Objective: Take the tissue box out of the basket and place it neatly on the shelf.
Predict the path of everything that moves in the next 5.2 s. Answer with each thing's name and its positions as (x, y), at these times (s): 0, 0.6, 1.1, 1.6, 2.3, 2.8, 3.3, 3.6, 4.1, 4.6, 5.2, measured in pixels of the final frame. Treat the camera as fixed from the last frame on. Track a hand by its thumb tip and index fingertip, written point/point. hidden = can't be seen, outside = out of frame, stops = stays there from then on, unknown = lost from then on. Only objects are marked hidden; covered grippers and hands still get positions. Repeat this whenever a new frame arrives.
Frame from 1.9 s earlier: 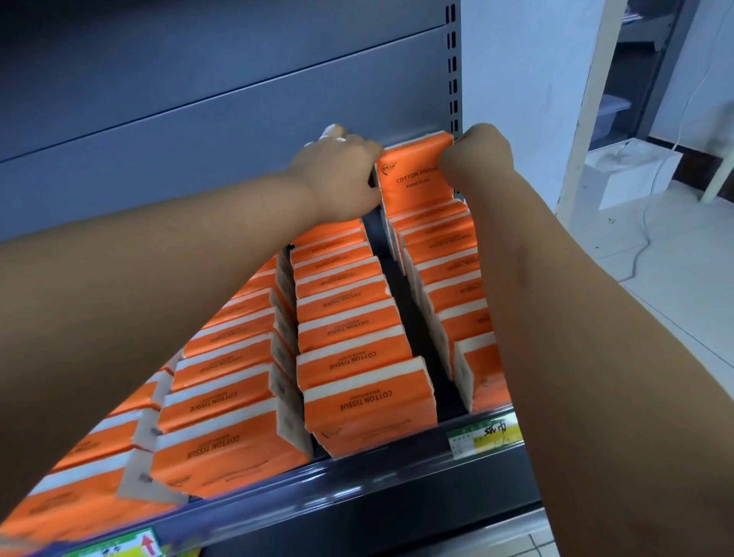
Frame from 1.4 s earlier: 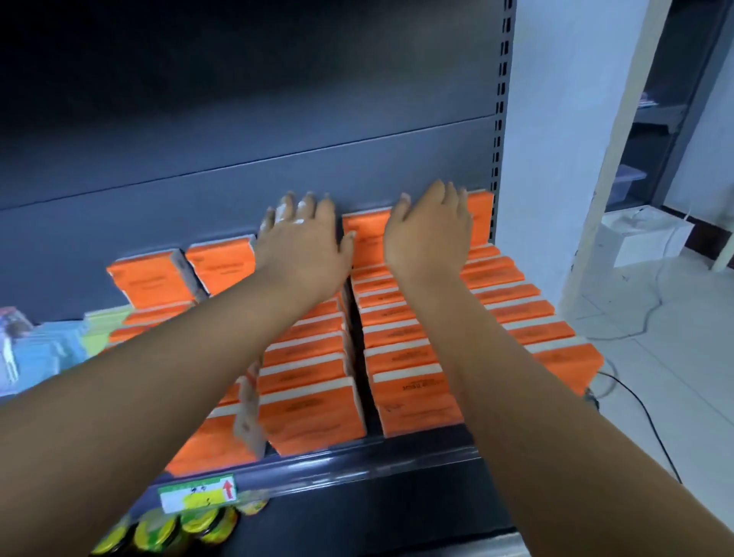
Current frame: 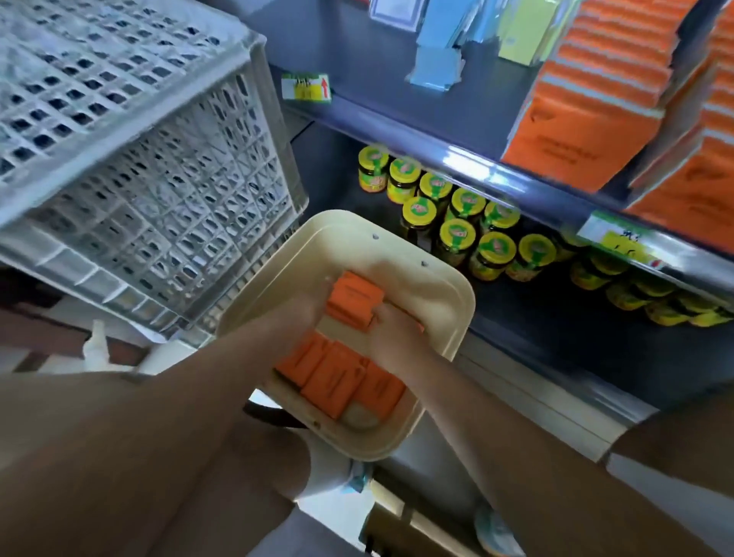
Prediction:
orange tissue pack: (334, 380) (332, 378) (330, 377) (382, 281) (610, 166) outside outside outside outside outside outside
orange tissue pack: (302, 358) (300, 361) (299, 362) (343, 285) (583, 219) outside outside outside outside outside outside

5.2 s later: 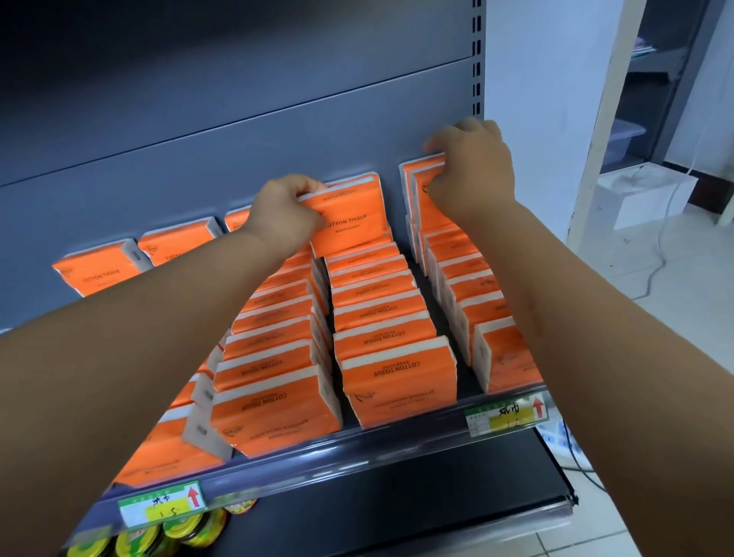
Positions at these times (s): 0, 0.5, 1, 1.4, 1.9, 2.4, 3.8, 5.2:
orange tissue pack: (434, 199) (466, 188) stops
left hand: (317, 221)/(329, 195) (310, 218)/(329, 194) (320, 217)/(321, 196) (275, 224)/(249, 193) outside outside outside outside
right hand: (451, 173)/(432, 146) (390, 200)/(378, 185) (396, 197)/(383, 182) (277, 189)/(297, 189) outside/(20, 346) outside outside outside

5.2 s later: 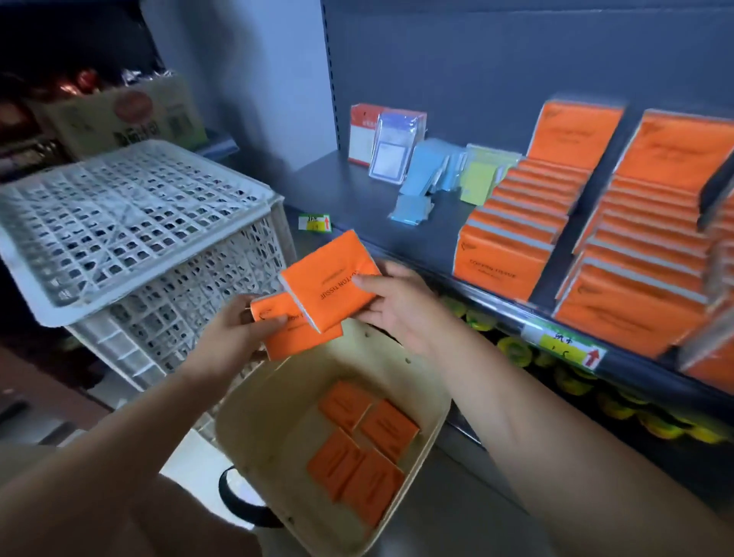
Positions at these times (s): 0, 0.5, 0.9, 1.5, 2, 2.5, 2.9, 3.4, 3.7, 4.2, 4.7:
orange tissue pack: (331, 280) (509, 166) outside outside outside outside outside outside stops
orange tissue pack: (294, 325) (414, 225) (584, 163) outside (713, 145) (691, 150) (686, 147) (688, 148) (692, 155) (679, 156) (679, 156)
left hand: (282, 322)/(274, 310) (393, 216)/(381, 206) (550, 156)/(536, 132) (732, 121)/(722, 96) (679, 134)/(672, 113) (669, 139)/(661, 119) (668, 137)/(638, 117) (666, 134)/(649, 110) (671, 143)/(661, 127) (679, 137)/(668, 109) (504, 256)/(469, 210)
right hand: (353, 285)/(349, 271) (502, 193)/(498, 175) (710, 128)/(700, 114) outside outside outside outside outside outside outside (515, 250)/(518, 215)

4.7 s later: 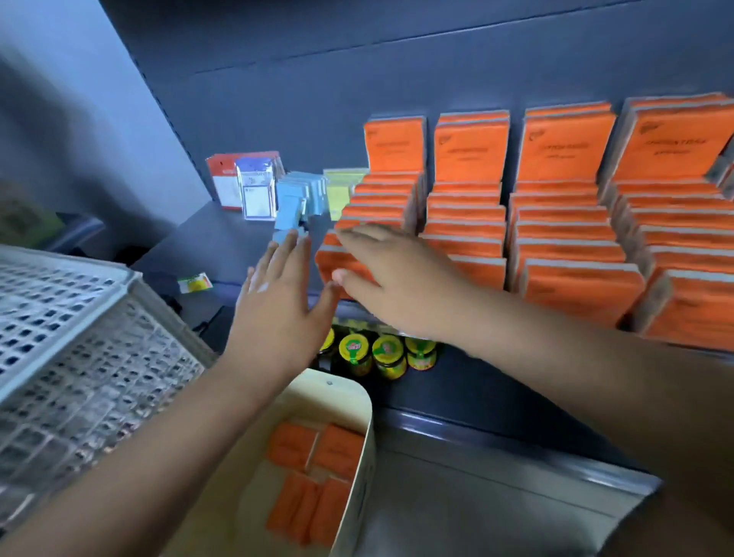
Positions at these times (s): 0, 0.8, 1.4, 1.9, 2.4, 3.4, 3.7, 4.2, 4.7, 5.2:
orange tissue pack: (292, 446) (292, 446) (292, 446) (282, 454) (269, 456) (250, 381) (255, 318) (341, 207) (376, 101) (375, 149)
orange tissue pack: (294, 506) (294, 506) (295, 503) (301, 522) (297, 515) (245, 445) (241, 394) (313, 288) (340, 192) (326, 184)
left hand: (334, 278)/(305, 242) (263, 460)/(249, 449) (280, 488)/(271, 495) (299, 485)/(294, 498) (297, 490)/(298, 485) (240, 431)/(233, 411) (222, 393)/(229, 356) (289, 280)/(302, 243) (313, 210)/(326, 173) (302, 203)/(309, 167)
right hand: (339, 271)/(344, 236) (293, 452)/(290, 435) (306, 449)/(309, 450) (288, 461)/(292, 432) (274, 462)/(257, 427) (284, 374)/(293, 361) (305, 322)/(278, 255) (374, 215)/(377, 184) (383, 103)/(404, 77) (401, 142)/(390, 121)

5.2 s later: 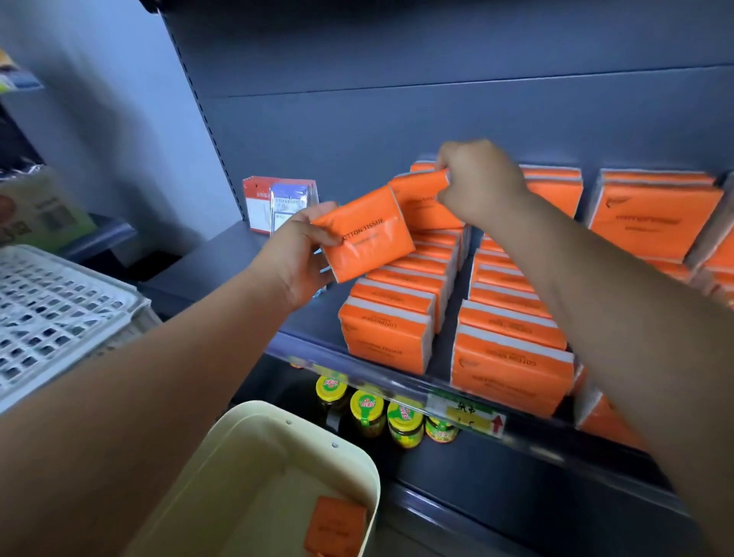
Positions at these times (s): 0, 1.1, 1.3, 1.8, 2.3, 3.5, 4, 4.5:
orange tissue pack: (425, 201) (427, 174) stops
orange tissue pack: (364, 234) (404, 209) (416, 211) (422, 210) (424, 202) stops
orange tissue pack: (336, 527) (336, 527) (336, 527) (336, 527) (336, 527) (336, 527) (336, 527) (337, 550)
left hand: (333, 249)/(346, 209) (375, 214)/(373, 194) (386, 209)/(388, 190) (389, 209)/(394, 199) (331, 217)/(328, 220) outside (293, 555)/(280, 555) outside
right hand: (452, 192)/(442, 168) (427, 181)/(435, 181) (434, 187)/(440, 186) (439, 182)/(445, 184) (339, 213)/(362, 204) (289, 505)/(296, 496) (308, 495)/(304, 495) (309, 538)/(300, 527)

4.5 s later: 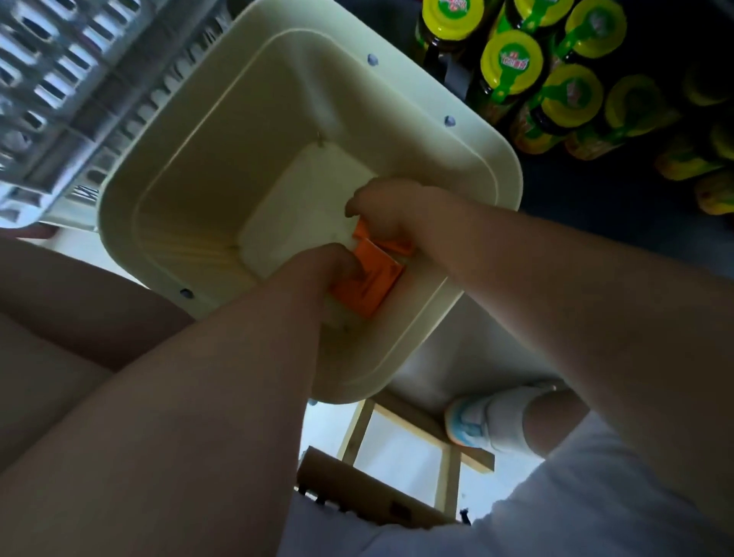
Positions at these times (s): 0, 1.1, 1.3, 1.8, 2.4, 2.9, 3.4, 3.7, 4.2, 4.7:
orange tissue pack: (384, 237) (375, 176) (389, 107) outside hidden hidden hidden hidden hidden hidden
orange tissue pack: (368, 278) (337, 229) (354, 192) outside hidden hidden hidden hidden hidden hidden
left hand: (362, 277)/(346, 272) (317, 231)/(311, 221) (343, 201)/(317, 183) (497, 43)/outside unknown
right hand: (369, 221)/(353, 209) (404, 175)/(371, 127) (418, 104)/(424, 33) unknown

